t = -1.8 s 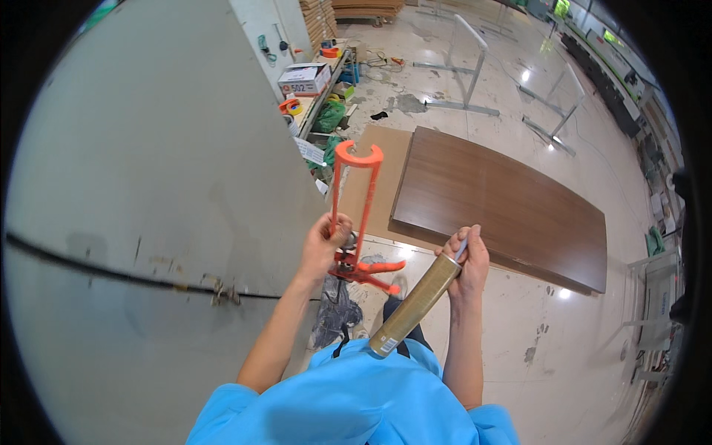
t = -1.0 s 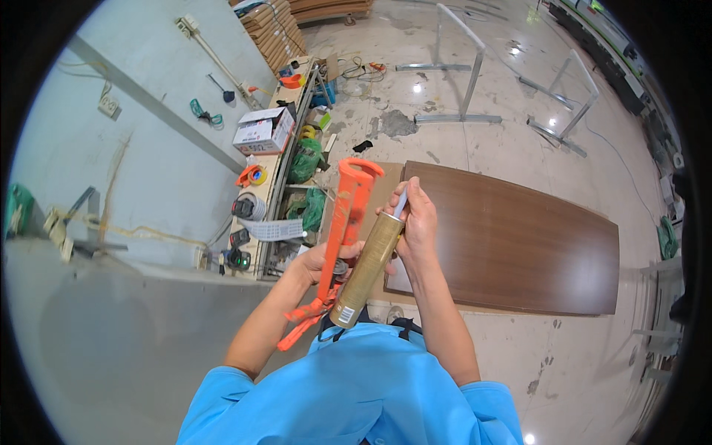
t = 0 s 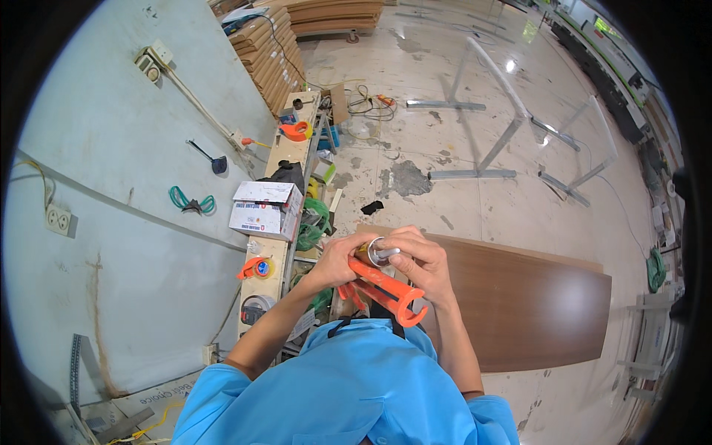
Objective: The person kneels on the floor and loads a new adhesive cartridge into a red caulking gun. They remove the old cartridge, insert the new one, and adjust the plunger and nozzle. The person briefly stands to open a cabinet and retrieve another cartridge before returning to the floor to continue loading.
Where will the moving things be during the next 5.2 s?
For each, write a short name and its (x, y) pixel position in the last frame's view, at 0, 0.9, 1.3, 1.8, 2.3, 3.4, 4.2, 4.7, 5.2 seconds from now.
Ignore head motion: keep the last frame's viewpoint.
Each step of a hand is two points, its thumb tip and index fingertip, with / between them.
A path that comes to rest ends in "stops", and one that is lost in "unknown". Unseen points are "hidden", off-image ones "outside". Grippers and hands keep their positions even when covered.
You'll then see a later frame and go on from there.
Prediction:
orange-red caulking gun: (376, 289) (392, 122) (392, 126) (405, 133) (390, 92) (394, 113) stops
gold adhesive cartridge with white nozzle: (369, 253) (417, 132) (419, 128) (421, 120) (406, 106) (455, 121) (439, 125) (439, 125) (435, 98)
left hand: (376, 272)/(379, 238) (415, 132)/(423, 144) (412, 136)/(416, 143) (415, 130)/(423, 128) (411, 89)/(418, 104) (397, 103)/(404, 113) (386, 108)/(399, 114) stops
right hand: (390, 260)/(382, 245) (441, 92)/(436, 98) (445, 86)/(443, 96) (433, 87)/(442, 105) (420, 83)/(420, 91) (462, 106)/(451, 108) (451, 117)/(439, 116) (454, 112)/(442, 113) (461, 73)/(454, 78)

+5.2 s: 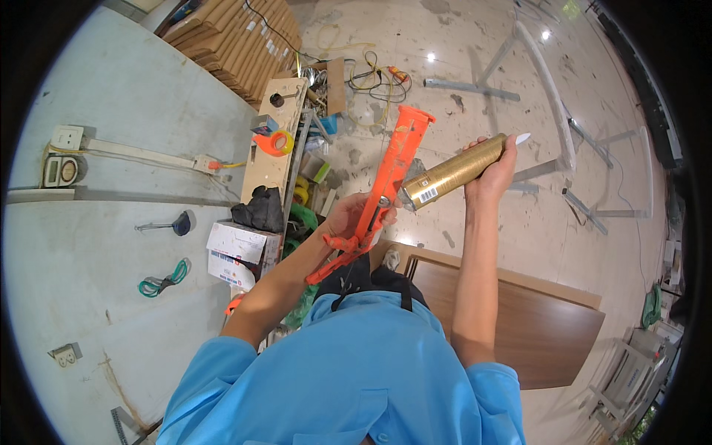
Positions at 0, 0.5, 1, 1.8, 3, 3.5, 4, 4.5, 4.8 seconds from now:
orange-red caulking gun: (378, 200) (370, 197) (358, 193) (346, 126) (425, 88) (425, 93) (432, 102) (438, 103) (434, 95)
gold adhesive cartridge with white nozzle: (457, 171) (435, 219) (401, 239) (416, 192) (464, 96) (459, 85) (460, 110) (471, 106) (472, 87)
left hand: (372, 194)/(395, 205) (359, 188)/(387, 198) (345, 178)/(370, 183) (342, 114)/(363, 121) (423, 97)/(433, 92) (425, 100)/(429, 94) (433, 107)/(434, 104) (440, 107)/(440, 103) (436, 100)/(436, 98)
right hand: (510, 139)/(497, 140) (438, 179)/(434, 160) (404, 186)/(403, 184) (448, 171)/(431, 174) (467, 90)/(474, 95) (469, 77)/(473, 82) (471, 101)/(466, 104) (476, 104)/(472, 99) (475, 86)/(472, 81)

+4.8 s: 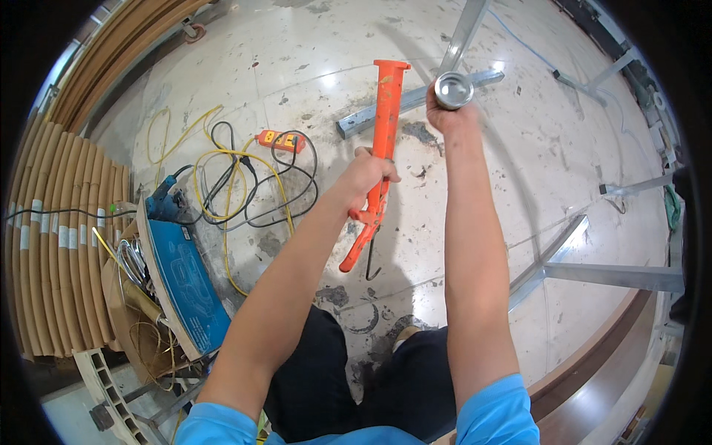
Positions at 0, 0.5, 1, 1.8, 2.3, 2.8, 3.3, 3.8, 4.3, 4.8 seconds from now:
orange-red caulking gun: (380, 165) (362, 164) (355, 159) (357, 162) (354, 161) (357, 162) (364, 170) (301, 166) (284, 212) (318, 204)
gold adhesive cartridge with white nozzle: (453, 92) (440, 81) (437, 71) (432, 66) (433, 65) (489, 39) (396, 38) (442, 200) (410, 258) (402, 286)
left hand: (393, 176)/(388, 168) (377, 178)/(364, 160) (371, 178)/(358, 158) (371, 177)/(366, 157) (367, 179)/(361, 157) (371, 189)/(370, 158) (352, 121)/(383, 146) (269, 120)/(307, 135) (237, 189)/(283, 190) (351, 243)/(319, 226)
right hand: (457, 89)/(448, 79) (457, 86)/(440, 72) (460, 72)/(440, 63) (461, 63)/(442, 56) (479, 58)/(458, 54) (532, 2)/(512, 12) outside (428, 160)/(448, 142) (417, 242)/(417, 240) (419, 265)/(405, 273)

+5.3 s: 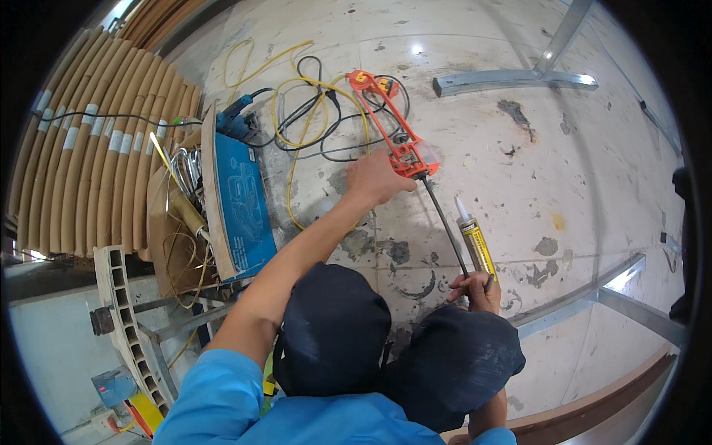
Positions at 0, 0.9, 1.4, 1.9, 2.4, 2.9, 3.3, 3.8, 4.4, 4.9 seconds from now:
orange-red caulking gun: (397, 136) (389, 143) (383, 151) (413, 174) (428, 205) (440, 224) (435, 222) (413, 180) (362, 129) (401, 140)
gold adhesive cartridge with white nozzle: (478, 249) (478, 249) (486, 246) (499, 221) (456, 188) (466, 176) (453, 168) (415, 123) (320, 88) (359, 117)
left hand: (409, 186)/(387, 165) (404, 178)/(385, 158) (388, 142)/(378, 159) (407, 181)/(399, 180) (420, 207)/(416, 198) (440, 228)/(437, 223) (452, 215)/(435, 219) (422, 168)/(421, 166) (341, 105)/(358, 100) (371, 119)/(392, 118)
right hand: (480, 277)/(465, 283) (470, 285)/(457, 294) (471, 263)/(478, 251) (507, 201)/(499, 200) (452, 162)/(466, 159) (457, 148)/(490, 150) (447, 145)/(479, 145) (417, 138)/(423, 142) (466, 232)/(456, 225) (405, 198)/(400, 185)

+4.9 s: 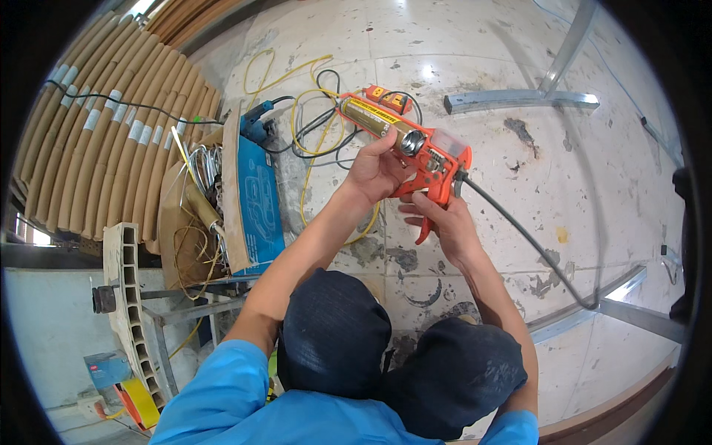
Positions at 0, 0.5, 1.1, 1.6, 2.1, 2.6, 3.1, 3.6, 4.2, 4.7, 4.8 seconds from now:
orange-red caulking gun: (416, 147) (418, 153) (430, 160) (426, 160) (423, 161) (424, 163) (431, 165) (452, 166) (453, 228) (458, 231) (461, 227)
gold adhesive cartridge with white nozzle: (380, 122) (381, 132) (390, 136) (394, 138) (404, 143) (407, 150) (404, 148) (426, 153) (433, 220) (439, 227) (441, 225)
left hand: (390, 127)/(409, 128) (396, 134)/(408, 134) (405, 143)/(418, 143) (401, 146)/(415, 141) (397, 137)/(429, 147) (397, 136)/(427, 150) (404, 139)/(424, 149) (430, 158)/(426, 169) (428, 241)/(448, 215) (433, 252)/(450, 226) (439, 251)/(452, 218)
right hand: (419, 198)/(414, 188) (419, 201)/(414, 199) (422, 198)/(414, 201) (417, 202)/(412, 207) (410, 216)/(409, 214) (409, 202)/(406, 212) (416, 220)/(409, 207) (438, 221)/(433, 212) (471, 282)/(465, 271) (478, 281)/(474, 275) (477, 278)/(475, 273)

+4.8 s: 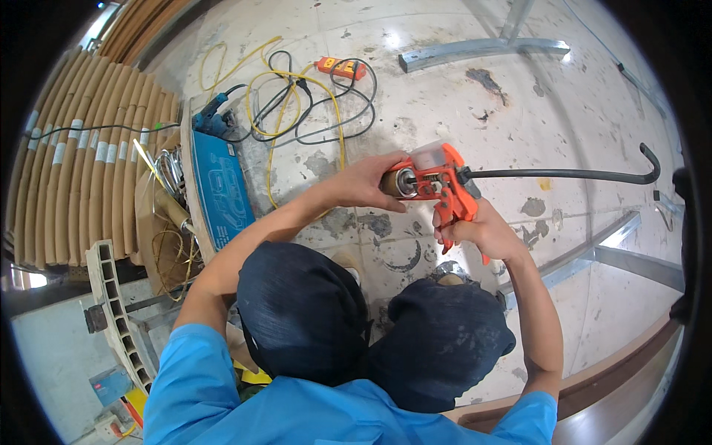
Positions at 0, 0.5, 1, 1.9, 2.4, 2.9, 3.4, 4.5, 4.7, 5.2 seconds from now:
orange-red caulking gun: (423, 182) (427, 192) (429, 213) (423, 211) (446, 196) (445, 202) (444, 201) (433, 220) stops
gold adhesive cartridge with white nozzle: (396, 182) (402, 195) (403, 215) (404, 215) (413, 193) (414, 199) (415, 199) (409, 222) stops
left hand: (404, 211)/(414, 175) (412, 228)/(420, 186) (402, 250)/(422, 218) (409, 243)/(416, 216) (421, 207)/(426, 182) (419, 217)/(425, 188) (421, 216)/(426, 191) (416, 240)/(425, 217) stops
right hand: (448, 234)/(444, 229) (440, 198)/(444, 200) (439, 223)/(437, 207) (433, 223)/(430, 212) (459, 199)/(456, 206) (455, 207)/(452, 210) (455, 208)/(452, 207) (442, 225)/(445, 223) (441, 227)/(445, 221) (441, 229)/(442, 214)

